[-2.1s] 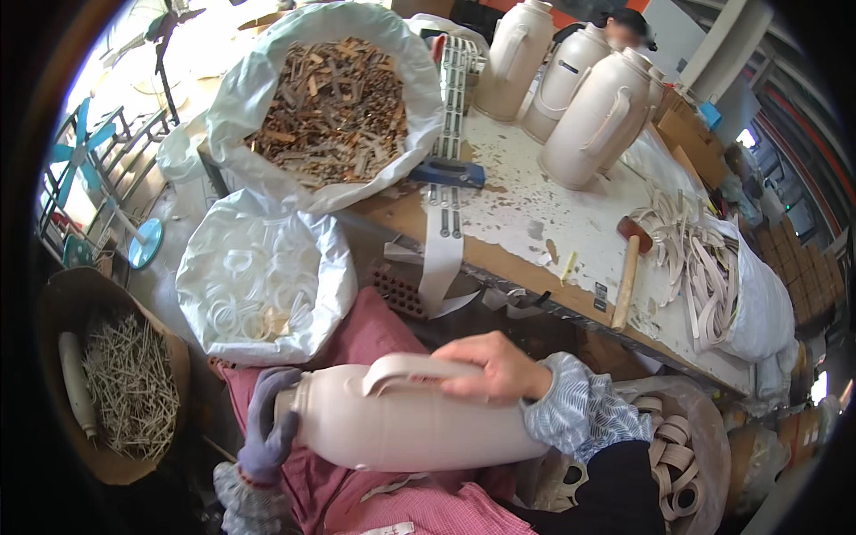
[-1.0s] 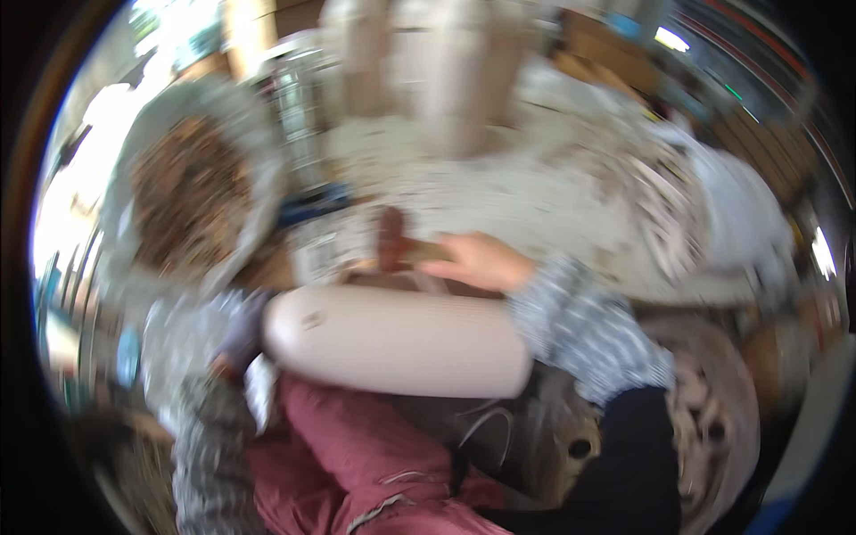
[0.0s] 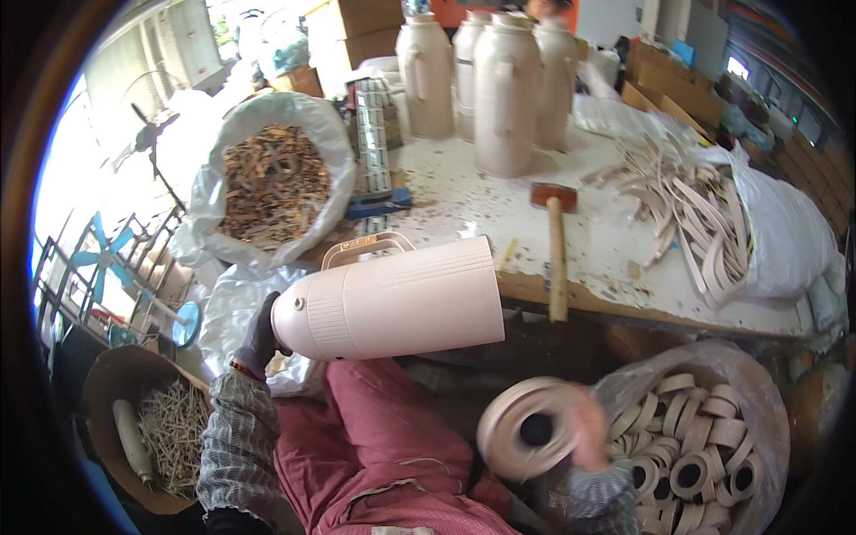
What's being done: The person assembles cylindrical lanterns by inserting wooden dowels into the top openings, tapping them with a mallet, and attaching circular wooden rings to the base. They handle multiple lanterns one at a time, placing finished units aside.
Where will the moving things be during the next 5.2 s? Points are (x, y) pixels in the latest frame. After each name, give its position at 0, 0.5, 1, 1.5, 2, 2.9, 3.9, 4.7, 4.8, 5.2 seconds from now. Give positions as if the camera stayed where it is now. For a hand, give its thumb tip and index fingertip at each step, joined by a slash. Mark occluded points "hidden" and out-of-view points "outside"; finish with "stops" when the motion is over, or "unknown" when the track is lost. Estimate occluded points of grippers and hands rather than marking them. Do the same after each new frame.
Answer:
pale pink thermos shell: (391, 305) (258, 416) (287, 424) (280, 405) (287, 401) (283, 410) (323, 472) (323, 472) (323, 472) (308, 464)
pink base ring: (532, 428) (382, 484) (248, 360) (292, 326) (268, 329) hidden hidden hidden hidden hidden
pink U-shaped carry handle: hidden hidden hidden hidden hidden hidden (382, 101) (254, 346) (247, 366) (253, 352)
left hand: (279, 306)/(285, 296) (192, 477)/(204, 471) (241, 488)/(250, 481) (206, 472)/(212, 466) (230, 453)/(244, 442) (222, 402)/(202, 391) (373, 238)/(362, 207) (253, 431)/(256, 430) (260, 448)/(262, 441) (271, 445)/(267, 430)
right hand: (559, 419)/(553, 403) (409, 499)/(383, 478) (264, 389)/(250, 360) (291, 331)/(289, 316) (273, 367)/(260, 334) (662, 267)/(681, 265) (492, 220)/(510, 197) (304, 407)/(299, 398) (302, 416)/(296, 405) (323, 388)/(317, 397)

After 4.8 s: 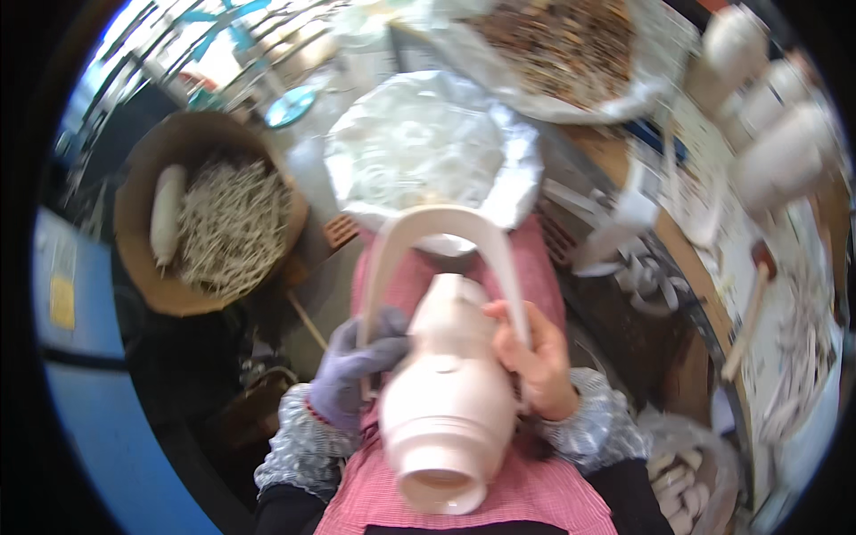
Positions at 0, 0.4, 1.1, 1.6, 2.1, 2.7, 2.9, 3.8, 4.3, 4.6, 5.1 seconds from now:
pale pink thermos shell: (445, 395) (472, 389) (552, 56) (779, 179) (795, 159) stops
pale pink thermos shell: hidden (264, 477) hidden hidden (324, 169) (248, 321) (242, 346) (104, 208) (420, 188) (446, 203) (459, 229)
pink base ring: hidden hidden (470, 199) (729, 215) hidden hidden hidden hidden hidden hidden hidden
pink U-shaped carry handle: (441, 221) (489, 219) (462, 91) hidden hidden hidden hidden hidden hidden hidden hidden
translucent white gasket ring: hidden hidden hidden hidden hidden hidden hidden (524, 222) (611, 182) (552, 224) (549, 296)
left hand: (402, 346)/(403, 332) (438, 360)/(437, 332) (295, 415)/(290, 409) (276, 420)/(268, 416) (345, 348)/(326, 326) (182, 353)/(156, 238) (181, 360)/(168, 322) (131, 226)/(87, 232) (557, 247)/(557, 119) (556, 277)/(577, 143) (536, 329)/(585, 250)
right hand: (503, 336)/(491, 311) (568, 325)/(530, 318) (682, 91)/(675, 86) (793, 183)/(797, 194) (555, 184)/(513, 172) (369, 355)/(357, 319) (364, 355)/(337, 324) (525, 213)/(522, 231) (602, 213)/(588, 164) (561, 246)/(551, 237) (555, 308)/(542, 294)

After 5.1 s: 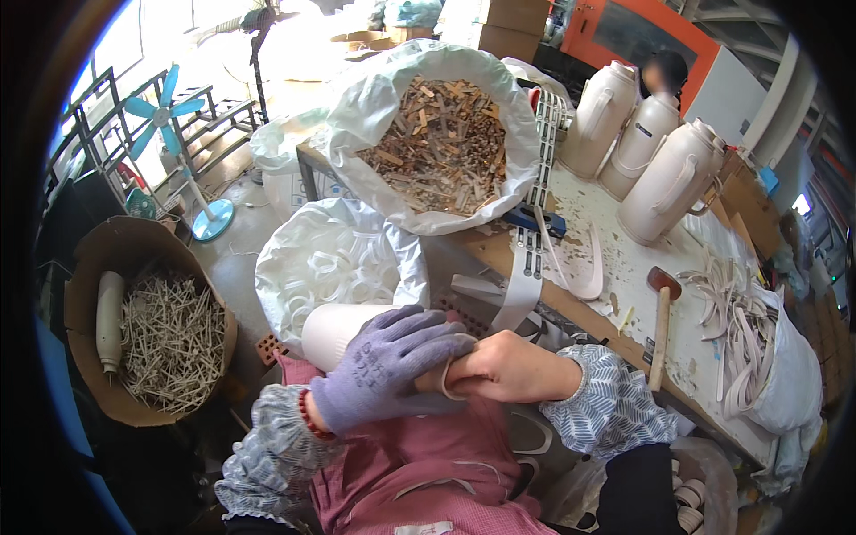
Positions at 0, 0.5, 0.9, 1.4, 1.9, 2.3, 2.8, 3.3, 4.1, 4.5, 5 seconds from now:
pale pink thermos shell: (368, 345) (335, 365) (339, 407) (334, 409) (327, 410) (341, 403) (342, 430) (355, 448) (393, 466) stops
small brand sticker: hidden (534, 252) (540, 244) (465, 305) (347, 393) (353, 384) hidden hidden hidden hidden hidden
copper-colored trim strip: hidden hidden hidden hidden hidden hidden hidden (446, 188) (371, 352) (366, 365) (367, 392)
left hand: (447, 405)/(466, 339) (306, 284)/(289, 284) (314, 316)/(306, 286) (320, 365)/(302, 312) (325, 378)/(316, 339) (335, 397)/(315, 335) (307, 367)/(298, 349) (308, 438)/(303, 416) (369, 398)/(349, 369) (362, 391)/(360, 374) (348, 387)/(350, 371)
right hand: (458, 386)/(445, 378) (531, 256)/(532, 243) (538, 244)/(539, 234) (459, 319)/(465, 316) (359, 385)/(364, 384) (348, 389)/(363, 374) (329, 381)/(321, 375) (445, 194)/(453, 190) (360, 361)/(360, 365) (361, 359)/(347, 367) (385, 394)/(373, 381)

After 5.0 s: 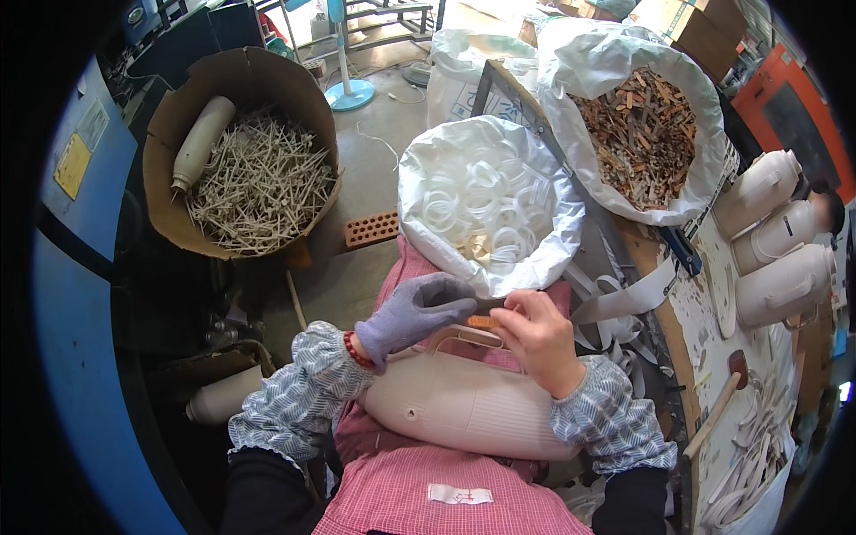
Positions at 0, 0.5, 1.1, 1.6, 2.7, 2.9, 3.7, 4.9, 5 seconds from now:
pale pink thermos shell: (468, 407) (463, 405) (485, 398) (491, 394) (465, 406) (466, 407) (477, 372) (541, 382) (572, 391)
copper-colored trim strip: (481, 321) (469, 338) (481, 338) (503, 361) hidden hidden hidden hidden hidden
left hand: (468, 308)/(473, 292) (444, 343)/(462, 320) (469, 338)/(458, 341) (484, 357)/(484, 337) (470, 356)/(473, 344) (472, 351)/(473, 344) (440, 394)/(475, 369) (466, 377)/(485, 339) (475, 348)/(494, 306)
right hand: (497, 332)/(497, 314) (488, 352)/(484, 331) (615, 167)/(611, 161) (583, 235)/(583, 219) (498, 350)/(496, 335) (499, 349)/(497, 335) (480, 353)/(475, 340) (523, 403)/(533, 373) (578, 394)/(579, 367)

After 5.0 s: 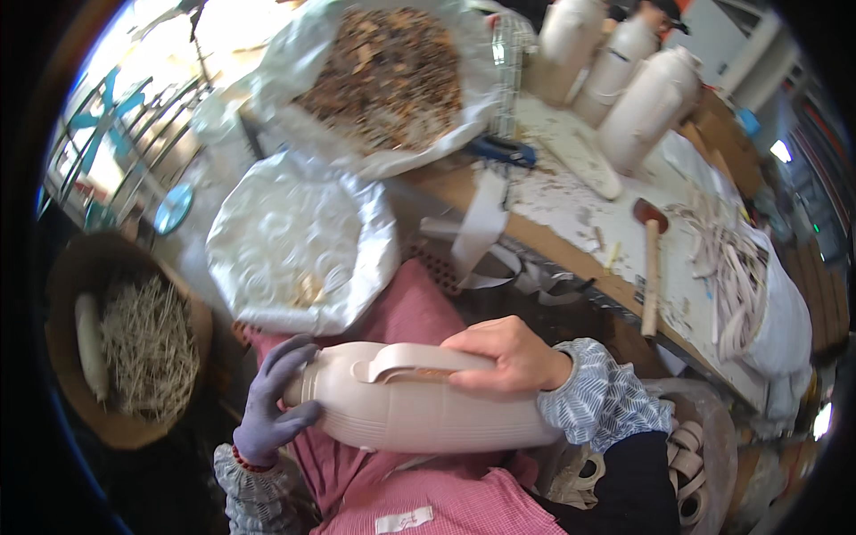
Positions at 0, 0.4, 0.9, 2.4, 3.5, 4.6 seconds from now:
pale pink thermos shell: (425, 399) (534, 292) (525, 295) (386, 344) (285, 369) (415, 451)
wooden-handled mallet: (651, 261) (659, 239) (590, 209) (666, 268) stops
pink base ring: hidden hidden hidden (543, 326) (401, 319) hidden
pink U-shaped carry handle: (603, 186) (603, 186) (603, 186) (603, 186) (603, 186) (421, 215)
copper-colored trim strip: hidden (545, 226) (538, 234) (342, 274) hidden hidden
left hand: (332, 403)/(321, 357) (432, 229)/(440, 219) (424, 221)/(422, 207) (266, 355)/(266, 340) (185, 410)/(190, 393) (375, 395)/(362, 290)
right hand: (450, 385)/(437, 357) (647, 241)/(655, 232) (566, 215)/(577, 216) (577, 343)/(576, 320) (398, 306)/(386, 297) (484, 303)/(479, 306)

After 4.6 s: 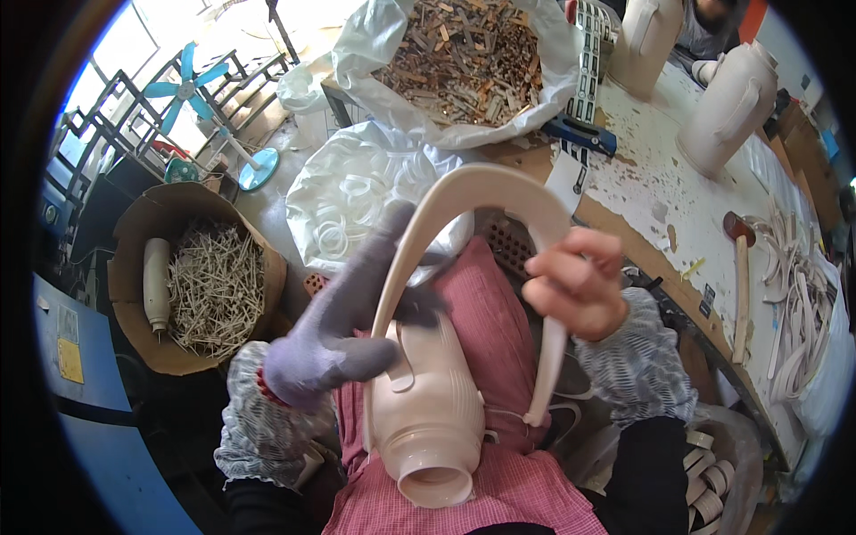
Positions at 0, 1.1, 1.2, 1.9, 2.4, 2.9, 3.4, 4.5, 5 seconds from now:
pale pink thermos shell: (428, 401) (339, 424) (336, 424) (315, 323) (743, 180) (705, 75) (659, 34) stops
pale pink thermos shell: hidden (277, 472) (277, 472) (277, 472) (267, 458) (256, 440) (320, 277) (126, 308) (339, 234)
pink U-shaped carry handle: (492, 185) (380, 271) (380, 271) (427, 372) hidden hidden hidden hidden hidden
left hand: (398, 331)/(415, 238) (379, 389)/(375, 390) (377, 389)/(374, 387) (288, 398)/(285, 386) (262, 441)/(260, 441) (214, 438)/(217, 432) (287, 426)/(267, 384) (125, 301)/(104, 293) (379, 283)/(360, 233)
right hand: (540, 276)/(533, 276) (462, 355)/(448, 331) (463, 352)/(448, 330) (396, 238)/(396, 222) (780, 189)/(780, 200) (665, 118)/(682, 112) (361, 278)/(351, 270) (431, 222)/(443, 220) (484, 218)/(486, 235)

